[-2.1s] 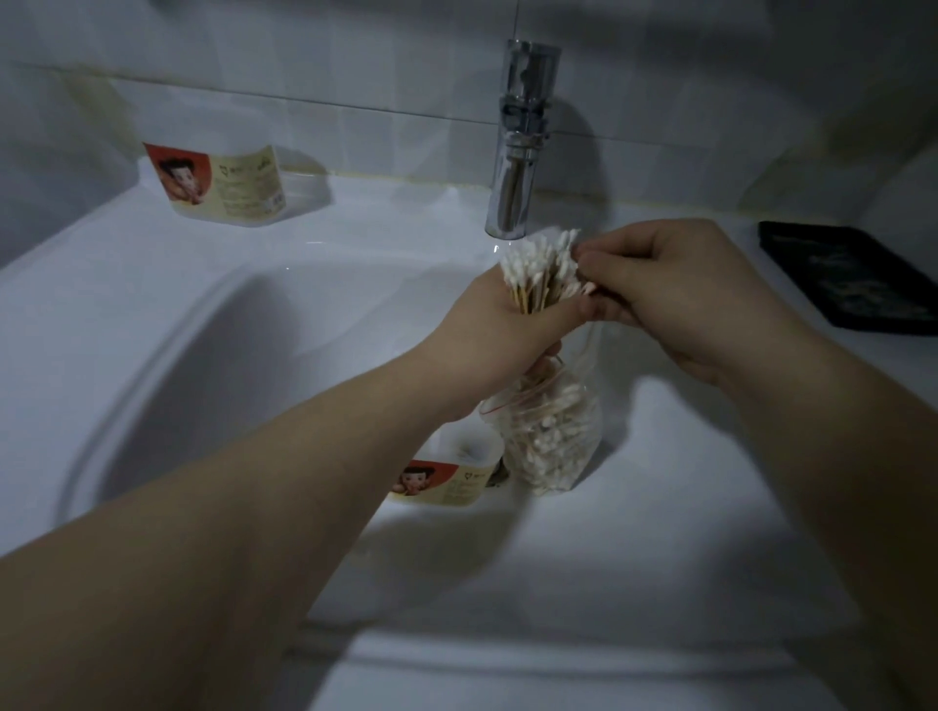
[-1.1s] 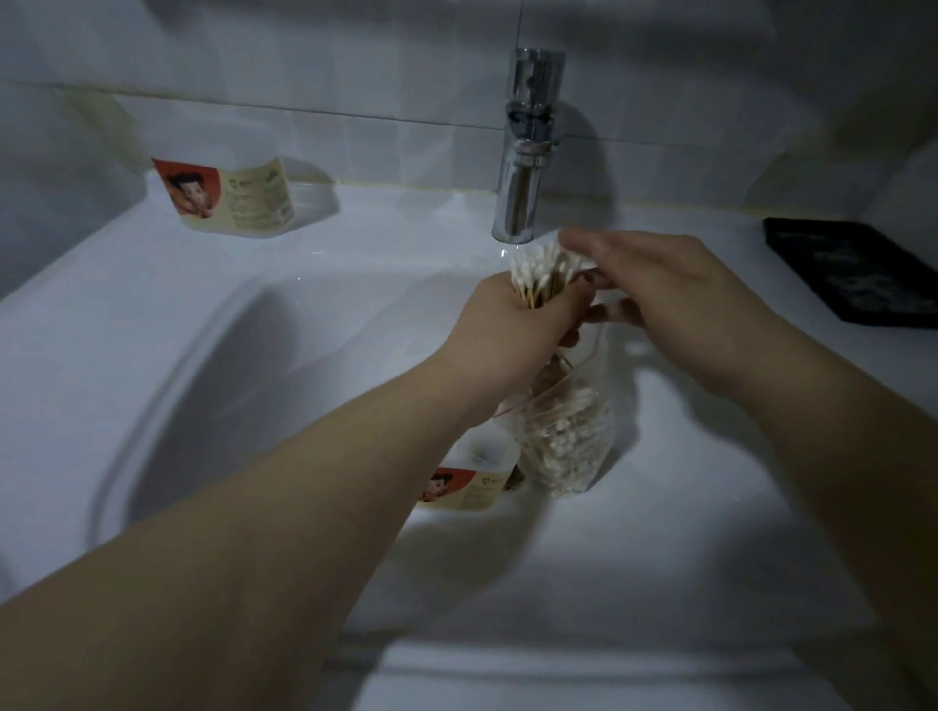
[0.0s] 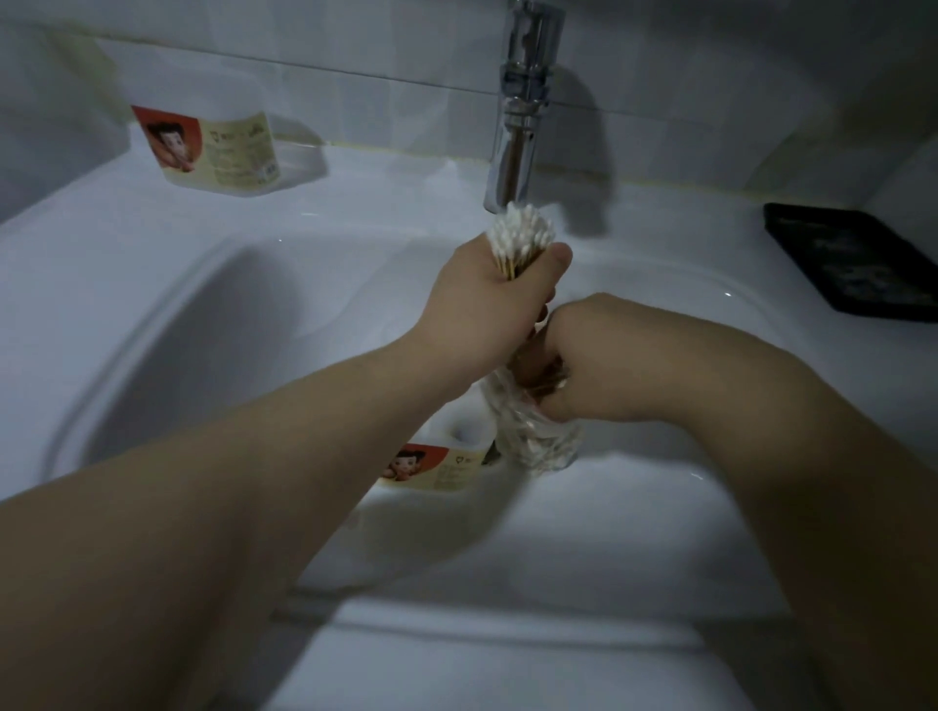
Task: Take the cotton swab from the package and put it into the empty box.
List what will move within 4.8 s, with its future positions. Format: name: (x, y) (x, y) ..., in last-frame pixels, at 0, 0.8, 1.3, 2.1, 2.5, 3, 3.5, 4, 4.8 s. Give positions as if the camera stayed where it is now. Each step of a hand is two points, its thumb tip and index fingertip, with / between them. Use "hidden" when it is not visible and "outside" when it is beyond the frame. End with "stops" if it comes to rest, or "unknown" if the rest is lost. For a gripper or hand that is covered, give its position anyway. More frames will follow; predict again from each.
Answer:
large bundle of cotton swabs: (517, 249) (508, 249) (505, 247) (504, 251) (507, 258) (523, 276) (524, 272) (523, 271) (494, 241)
small bunch of cotton swabs: (548, 381) (558, 349) (554, 316) (569, 287) (584, 258) (588, 244) (615, 220) (647, 187) (579, 298)
left hand: (556, 245)/(542, 277) (548, 243)/(541, 272) (541, 238)/(535, 272) (544, 236)/(549, 259) (549, 240)/(552, 257) (579, 299)/(570, 282) (558, 281)/(558, 290) (556, 285)/(547, 299) (527, 267)/(522, 270)
right hand: (538, 397)/(540, 395) (533, 360)/(566, 371) (540, 324)/(557, 336) (556, 289)/(552, 286) (584, 251)/(580, 243) (579, 246)/(573, 235) (614, 206)/(608, 201) (643, 178)/(639, 173) (561, 308)/(558, 308)

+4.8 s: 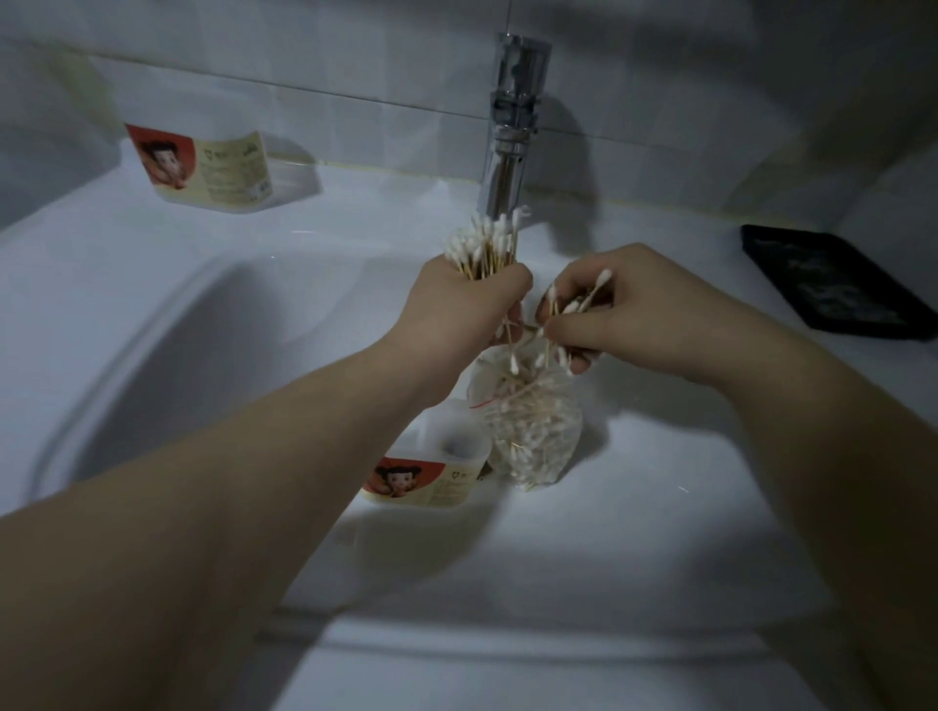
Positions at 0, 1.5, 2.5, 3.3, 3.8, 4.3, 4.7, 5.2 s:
large bundle of cotton swabs: (485, 261) (512, 276) (499, 275) (506, 279) (510, 278) (485, 254) (473, 251) (438, 246)
small bunch of cotton swabs: (567, 317) (592, 263) (620, 236) (560, 279) (551, 267) hidden hidden hidden
left hand: (517, 286)/(512, 288) (561, 305)/(552, 301) (532, 298)/(542, 283) (546, 299)/(557, 285) (543, 317)/(557, 300) (523, 251)/(531, 265) (512, 246)/(514, 263) (484, 235)/(483, 256)
right hand: (550, 326)/(547, 326) (561, 277)/(565, 275) (605, 219)/(604, 228) (545, 268)/(539, 266) (560, 240)/(544, 210) (522, 263)/(514, 238) (500, 337)/(517, 339) (549, 299)/(560, 323)

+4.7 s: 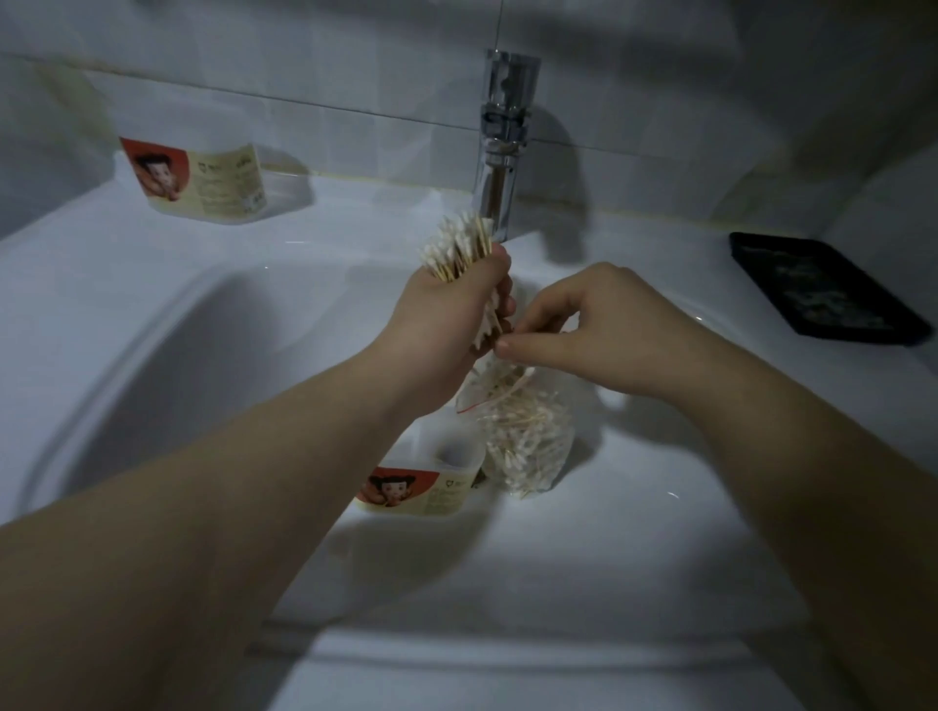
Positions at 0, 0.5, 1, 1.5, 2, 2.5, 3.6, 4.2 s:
large bundle of cotton swabs: (465, 261) (430, 256) (491, 277) (489, 290) (504, 303) (501, 307) (471, 283) (475, 283)
small bunch of cotton swabs: hidden hidden hidden hidden hidden hidden (518, 400) (508, 382)
left hand: (504, 256)/(505, 273) (476, 244)/(474, 266) (534, 278)/(534, 281) (526, 271)/(560, 280) (540, 304)/(561, 295) (539, 305)/(565, 306) (514, 279)/(511, 279) (514, 286)/(512, 286)
right hand: (492, 345)/(509, 347) (540, 307)/(551, 332) (499, 337)/(513, 220) (489, 380)/(485, 220) (490, 364)/(478, 233) (471, 377)/(467, 249) (496, 423)/(483, 396) (509, 388)/(522, 388)

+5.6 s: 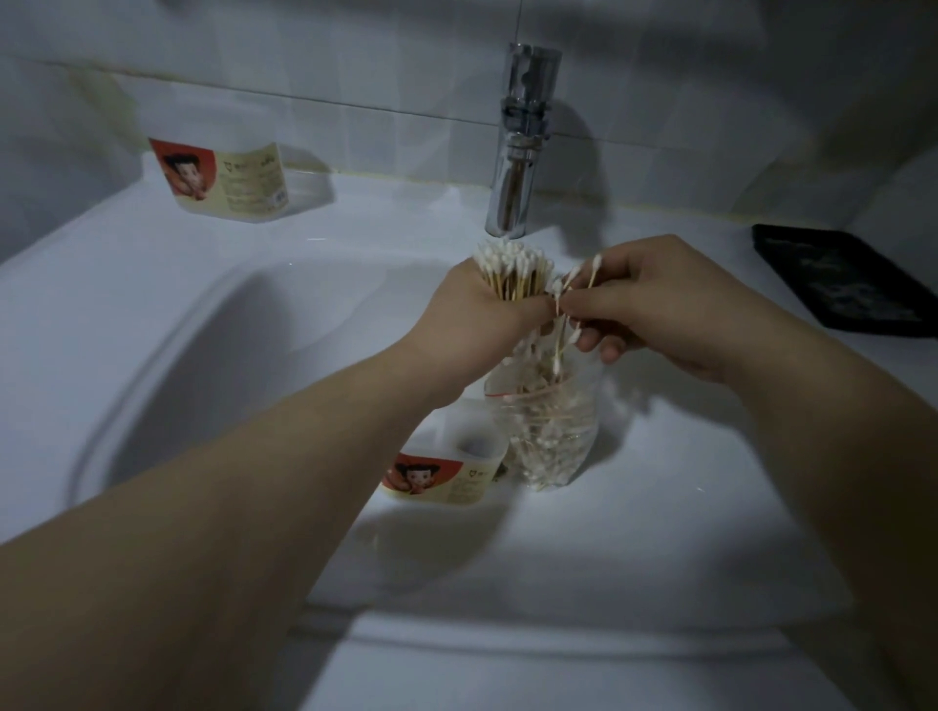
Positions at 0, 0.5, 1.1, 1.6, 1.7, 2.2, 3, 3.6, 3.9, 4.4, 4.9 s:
large bundle of cotton swabs: (514, 283) (519, 294) (510, 296) (514, 291) (517, 289) (528, 295) (492, 266) (484, 257) (488, 259) (509, 273) (517, 280)
small bunch of cotton swabs: (567, 311) (559, 327) (573, 336) (564, 329) (565, 320) (572, 286) hidden hidden hidden hidden hidden
small bunch of cotton swabs: hidden hidden hidden hidden hidden hidden hidden hidden (527, 398) (568, 323) (560, 270)
left hand: (544, 313)/(541, 304) (562, 323)/(550, 308) (554, 306)/(555, 286) (566, 301)/(555, 302) (572, 301)/(558, 305) (564, 325)/(566, 315) (533, 275)/(531, 273) (528, 240)/(527, 258) (531, 253)/(527, 263) (553, 276)/(552, 277) (554, 309)/(558, 287)
right hand: (564, 304)/(561, 306) (548, 312)/(555, 300) (568, 312)/(566, 312) (567, 296)/(567, 303) (569, 288)/(568, 294) (574, 265)/(577, 258) (564, 311)/(543, 318) (530, 399)/(538, 389) (539, 397)/(526, 388) (572, 314)/(577, 292) (579, 239)/(565, 241)

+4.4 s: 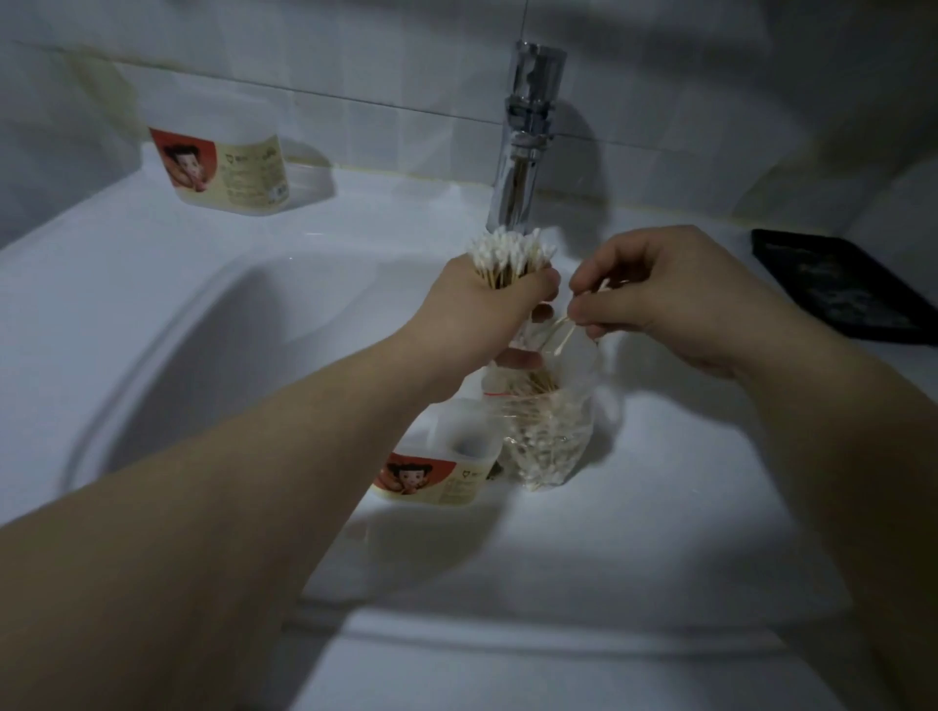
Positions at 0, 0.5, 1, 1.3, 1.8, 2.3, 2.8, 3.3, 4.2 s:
large bundle of cotton swabs: (510, 271) (518, 279) (514, 269) (510, 270) (507, 271) (518, 275) (525, 290) (506, 264) (514, 281)
small bunch of cotton swabs: (569, 323) (561, 270) hidden hidden hidden hidden hidden hidden hidden
small bunch of cotton swabs: hidden hidden hidden (543, 360) (570, 330) (582, 284) (570, 277) hidden hidden
left hand: (555, 275)/(553, 277) (554, 308)/(559, 287) (544, 286)/(539, 287) (542, 290)/(535, 288) (539, 286)/(536, 284) (554, 287)/(562, 282) (565, 318)/(564, 300) (547, 284)/(549, 257) (549, 306)/(546, 288)
right hand: (572, 314)/(578, 292) (581, 240)/(567, 240) (528, 406)/(527, 382) (508, 375)/(538, 379) (551, 343)/(553, 348) (556, 296)/(555, 286) (582, 264)/(565, 250) (552, 322)/(545, 337) (557, 374)/(568, 381)

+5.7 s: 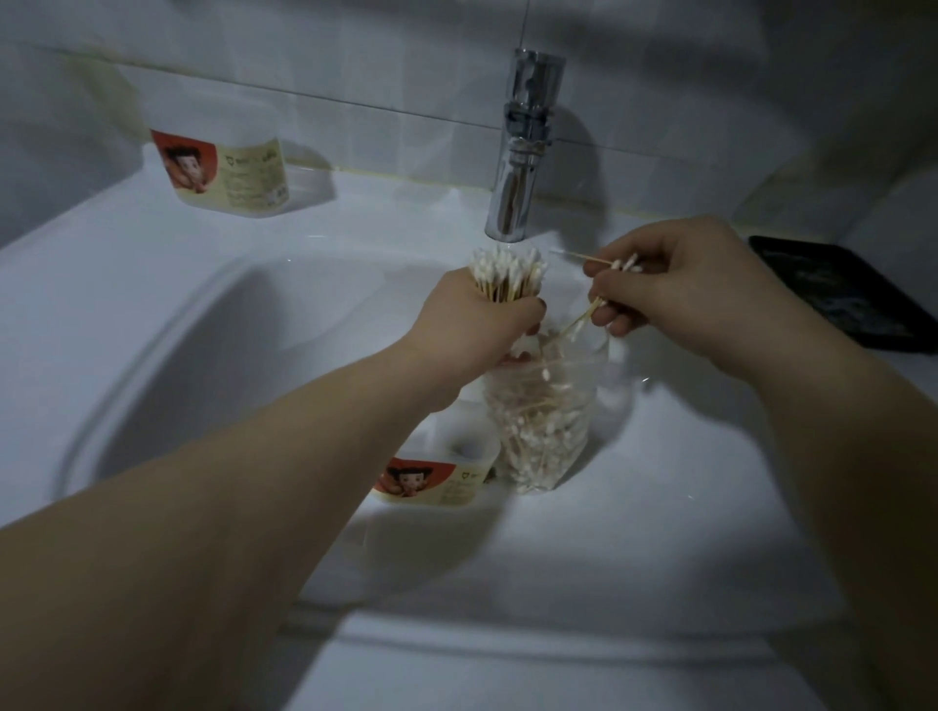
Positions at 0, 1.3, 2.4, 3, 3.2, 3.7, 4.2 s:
large bundle of cotton swabs: (507, 286) (511, 281) (502, 279) (508, 288) (510, 298) (511, 299) (546, 299)
small bunch of cotton swabs: (598, 290) (580, 284) (558, 300) hidden hidden hidden hidden
left hand: (535, 312)/(530, 309) (557, 297)/(556, 285) (552, 286)/(551, 290) (555, 287)/(557, 298) (554, 294)/(567, 293) (557, 295)/(563, 298) (572, 349)/(573, 300)
right hand: (593, 279)/(588, 274) (569, 284)/(569, 273) (548, 277)/(551, 304) (526, 320)/(550, 234) (517, 362)/(518, 231) (516, 357)/(513, 233) (517, 277)/(516, 266)

